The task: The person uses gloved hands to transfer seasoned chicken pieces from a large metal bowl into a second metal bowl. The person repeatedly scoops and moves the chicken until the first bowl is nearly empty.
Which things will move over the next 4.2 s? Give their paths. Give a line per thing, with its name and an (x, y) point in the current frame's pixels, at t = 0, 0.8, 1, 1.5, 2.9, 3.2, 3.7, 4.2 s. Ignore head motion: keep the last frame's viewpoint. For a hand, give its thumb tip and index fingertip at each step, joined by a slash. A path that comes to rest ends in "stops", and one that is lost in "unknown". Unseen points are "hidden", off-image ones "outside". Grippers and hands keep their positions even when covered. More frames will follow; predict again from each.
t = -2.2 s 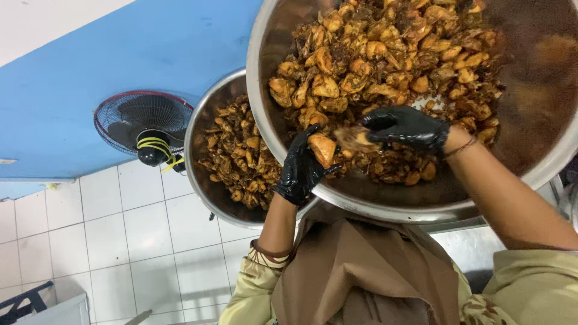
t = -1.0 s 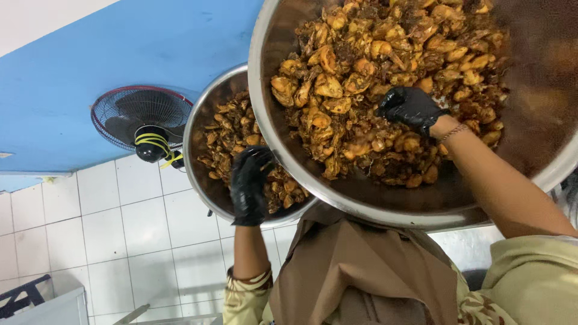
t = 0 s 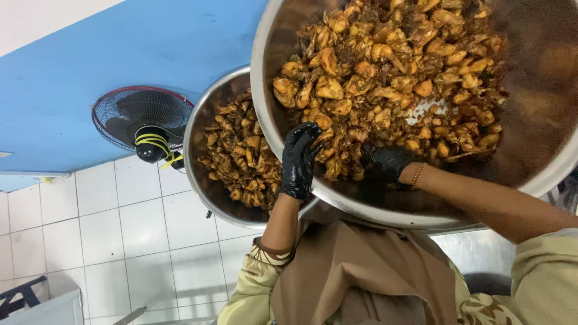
seasoned chicken piece: hidden (360, 136) (350, 136) (309, 147) (295, 159) (282, 163) (288, 169) (249, 180)
seasoned chicken piece: hidden hidden hidden hidden hidden hidden (348, 147) (278, 181)
left hand: (307, 135)/(308, 125) (316, 132)/(321, 124) (322, 134)/(336, 129) (300, 132)/(323, 126) (287, 156)/(289, 136) (272, 157)/(277, 140) (276, 158)/(295, 145) (243, 170)/(252, 178)
right hand: (366, 172)/(361, 153) (375, 141)/(380, 138) (367, 150)/(364, 137) (363, 167)/(363, 167) (355, 130)/(348, 124) (335, 164)/(343, 160) (364, 137)/(357, 132) (345, 110)/(338, 97)

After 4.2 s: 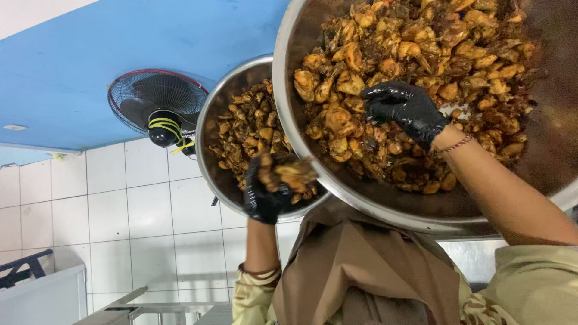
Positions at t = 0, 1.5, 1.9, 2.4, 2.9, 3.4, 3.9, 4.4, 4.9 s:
seasoned chicken piece: hidden (340, 154) (319, 157) (268, 184) hidden hidden hidden hidden hidden
seasoned chicken wing: hidden (343, 123) (366, 111) (272, 159) hidden hidden hidden hidden hidden
seasoned chicken drumstick: hidden hidden hidden hidden hidden hidden hidden (352, 136) (295, 144)
left hand: (261, 161)/(269, 170) (334, 138)/(337, 123) (326, 134)/(333, 118) (261, 155)/(266, 140) (262, 154)/(266, 144) (307, 142)/(316, 133) (303, 140)/(309, 129) (319, 140)/(314, 121) (292, 142)/(284, 124)
right hand: (370, 109)/(363, 95) (358, 121)/(350, 109) (377, 107)/(358, 99) (357, 122)/(351, 110) (344, 138)/(346, 128) (368, 123)/(359, 122) (335, 144)/(333, 125) (361, 124)/(354, 119) (335, 145)/(334, 144)

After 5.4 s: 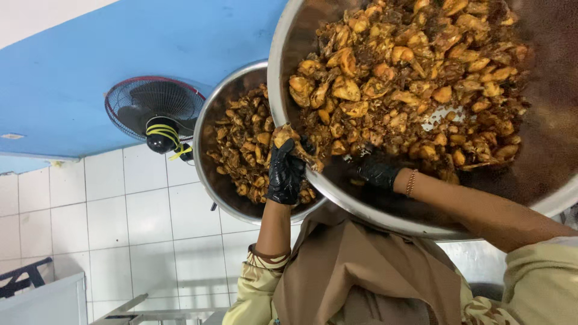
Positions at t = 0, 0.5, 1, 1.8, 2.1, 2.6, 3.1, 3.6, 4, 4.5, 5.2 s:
seasoned chicken drumstick: (294, 145) (303, 153) (326, 162) (275, 170) hidden hidden hidden hidden hidden hidden hidden
seasoned chicken piece: hidden (359, 154) (350, 159) (288, 158) hidden hidden hidden hidden hidden hidden hidden
seasoned chicken piece: hidden hidden hidden hidden hidden hidden (372, 115) (332, 136) (321, 148) (319, 143) hidden
left hand: (288, 143)/(288, 134) (297, 148)/(301, 139) (311, 156)/(317, 157) (269, 161)/(275, 146) (258, 166)/(250, 152) (309, 140)/(310, 132) (326, 149)/(321, 117) (312, 129)/(329, 124) (314, 128)/(327, 124) (311, 125)/(324, 120) (248, 159)/(244, 145)
right hand: (352, 173)/(346, 171) (369, 156)/(358, 134) (352, 153)/(339, 133) (389, 114)/(381, 101) (406, 106)/(407, 97) (347, 114)/(349, 92) (372, 117)/(372, 96) (341, 124)/(331, 113) (357, 94)/(347, 75) (340, 126)/(332, 102) (369, 87)/(354, 77)

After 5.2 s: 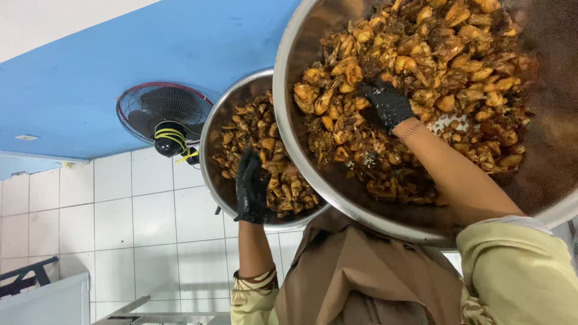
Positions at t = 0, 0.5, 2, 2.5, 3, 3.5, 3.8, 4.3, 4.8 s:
seasoned chicken piece: hidden hidden (320, 152) (354, 171) (256, 178) hidden hidden hidden hidden
seasoned chicken piece: hidden hidden hidden (367, 125) (231, 162) hidden hidden hidden hidden
seasoned chicken piece: hidden hidden hidden hidden hidden (426, 106) (403, 120) (350, 161) (344, 167)
left hand: (252, 163)/(249, 149) (311, 138)/(316, 124) (308, 138)/(318, 136) (356, 147)/(352, 158) (242, 162)/(252, 158) (266, 150)/(268, 141) (319, 140)/(325, 132) (344, 134)/(354, 136) (343, 135)/(346, 147)
right hand: (373, 94)/(358, 84) (376, 82)/(374, 74) (418, 95)/(432, 86) (386, 123)/(376, 107) (436, 121)/(440, 110) (427, 119)/(419, 102) (411, 114)/(396, 103) (411, 115)/(406, 99) (407, 132)/(402, 119)

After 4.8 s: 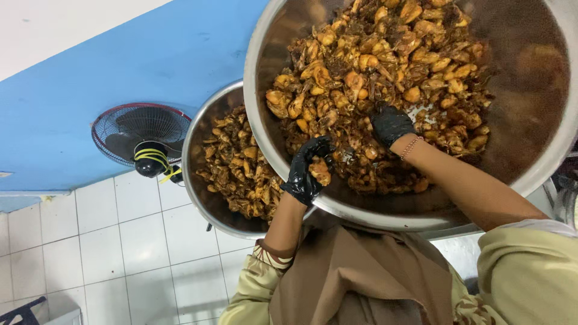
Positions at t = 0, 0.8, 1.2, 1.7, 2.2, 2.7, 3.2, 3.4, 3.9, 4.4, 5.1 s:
large steel bowl: (414, 79) (414, 79) (414, 79) (402, 80) (415, 74) (399, 74) (370, 97) stops
seasoned chicken piece: (320, 172) (326, 179) (241, 187) hidden hidden hidden hidden hidden hidden hidden hidden
seasoned chicken piece: hidden (332, 141) (226, 158) hidden hidden hidden hidden hidden hidden hidden hidden
left hand: (315, 140)/(319, 151) (326, 143)/(335, 146) (224, 165)/(230, 157) (244, 129)/(242, 127) (259, 116)/(256, 115) (287, 174)/(277, 167) (271, 162)/(253, 162) (269, 166)/(253, 163) (267, 163)/(243, 155) (333, 160)/(330, 136) (334, 139)/(347, 132)
right hand: (381, 130)/(375, 118) (340, 144)/(326, 126) (380, 130)/(373, 118) (414, 181)/(408, 165) (445, 211)/(455, 204) (433, 146)/(425, 125) (291, 162)/(269, 146) (299, 163)/(285, 165) (350, 150)/(348, 128) (367, 131)/(355, 112) (357, 152)/(354, 120)

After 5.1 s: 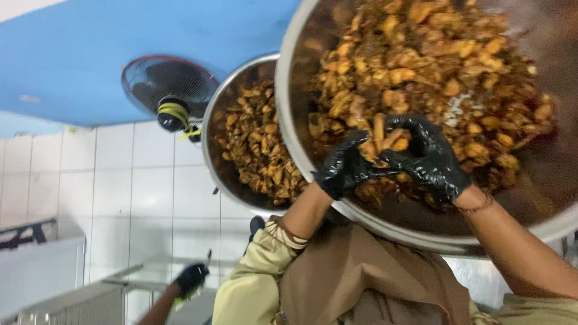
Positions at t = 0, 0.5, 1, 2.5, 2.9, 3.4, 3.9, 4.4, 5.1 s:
seasoned chicken piece: (383, 141) (385, 163) (367, 161) hidden hidden hidden hidden hidden hidden
left hand: (360, 138)/(374, 132) (367, 157)/(375, 149) (352, 153)/(360, 147) (302, 134)/(299, 123) (306, 135)/(302, 123) (313, 132)/(307, 118) (315, 131)/(311, 117) (317, 134)/(309, 120) (238, 147)/(258, 140)
right hand: (384, 154)/(387, 121) (402, 162)/(398, 145) (378, 165)/(373, 141) (310, 135)/(306, 123) (327, 151)/(320, 145) (336, 138)/(329, 122) (354, 114)/(352, 92) (323, 143)/(320, 136) (266, 183)/(240, 135)

